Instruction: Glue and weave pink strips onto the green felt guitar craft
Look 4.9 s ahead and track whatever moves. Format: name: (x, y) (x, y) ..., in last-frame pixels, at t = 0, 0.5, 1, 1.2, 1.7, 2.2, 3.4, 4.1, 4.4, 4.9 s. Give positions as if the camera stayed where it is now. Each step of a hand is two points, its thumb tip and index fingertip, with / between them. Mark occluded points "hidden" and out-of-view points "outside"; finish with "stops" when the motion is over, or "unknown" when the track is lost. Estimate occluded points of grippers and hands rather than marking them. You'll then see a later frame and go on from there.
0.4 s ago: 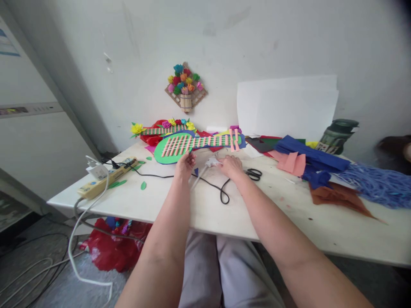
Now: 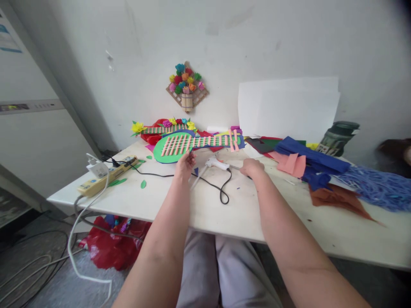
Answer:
black-handled scissors: (246, 174) (247, 174) (256, 165) (255, 167) (251, 168) (249, 169) (245, 168) (246, 168) (249, 164) (254, 159)
right hand: (243, 171)/(244, 167) (245, 170)/(243, 167) (246, 146)/(247, 154) (241, 151)/(246, 156) (238, 156)/(243, 157) (237, 156)/(240, 157) (233, 156)/(236, 156) (239, 146)/(239, 153) unknown

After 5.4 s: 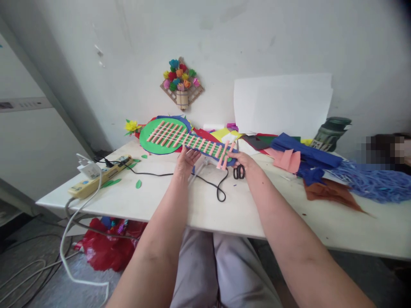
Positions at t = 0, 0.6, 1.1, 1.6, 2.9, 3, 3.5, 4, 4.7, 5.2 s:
green and blue felt guitar with pink woven strips: (186, 140) (180, 143) (198, 141) (214, 142) (230, 153) (230, 153) (229, 153) (229, 153) (230, 153) (228, 150)
black-handled scissors: (239, 165) (229, 167) (231, 166) (231, 169) (235, 170) (235, 170) (234, 171) (222, 164) (219, 164) (217, 161)
left hand: (185, 145)/(191, 145) (189, 147)/(185, 143) (200, 154)/(200, 150) (202, 151)/(208, 149) (201, 159)/(201, 154) (200, 157)/(200, 151) (195, 151)/(197, 145) (196, 161)/(202, 154) (198, 165)/(203, 157) (195, 162)/(202, 154)
right hand: (225, 154)/(228, 155) (215, 151)/(219, 156) (219, 147)/(215, 157) (215, 155)/(223, 161) (220, 167)/(221, 170) (219, 170)/(221, 172) (218, 168)/(220, 171) (217, 167)/(219, 169) (216, 166)/(216, 165) (216, 164)/(215, 160)

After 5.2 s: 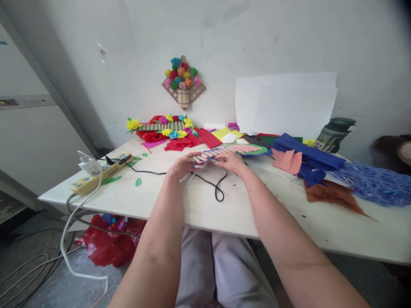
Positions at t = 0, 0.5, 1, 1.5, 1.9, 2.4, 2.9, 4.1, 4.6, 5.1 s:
right hand: (216, 164)/(215, 159) (216, 165)/(213, 159) (216, 164)/(213, 159) (214, 165)/(214, 162) (210, 163)/(209, 160) (210, 163)/(211, 161) (207, 164)/(210, 164) (208, 164)/(208, 163) stops

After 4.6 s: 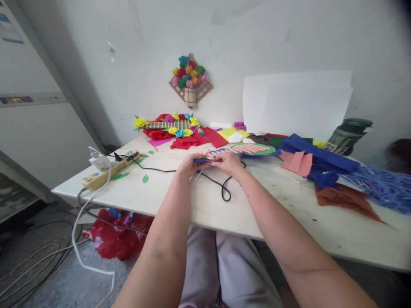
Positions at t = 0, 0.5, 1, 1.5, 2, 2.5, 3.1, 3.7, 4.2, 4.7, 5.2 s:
right hand: (212, 163)/(213, 162) (213, 162)/(214, 161) (213, 162)/(214, 161) (215, 163)/(217, 162) (215, 163)/(217, 163) (215, 162)/(218, 162) (213, 161)/(217, 162) (216, 162)/(217, 161) (218, 161)/(220, 161) stops

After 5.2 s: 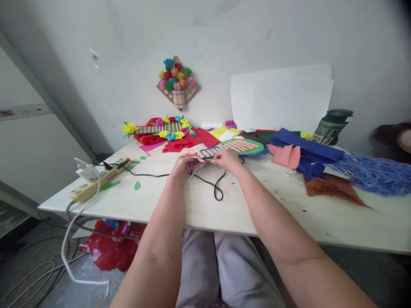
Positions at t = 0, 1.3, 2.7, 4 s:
left hand: (195, 160)/(197, 156) (193, 160)/(188, 147) (194, 161)/(189, 145) (195, 160)/(197, 151)

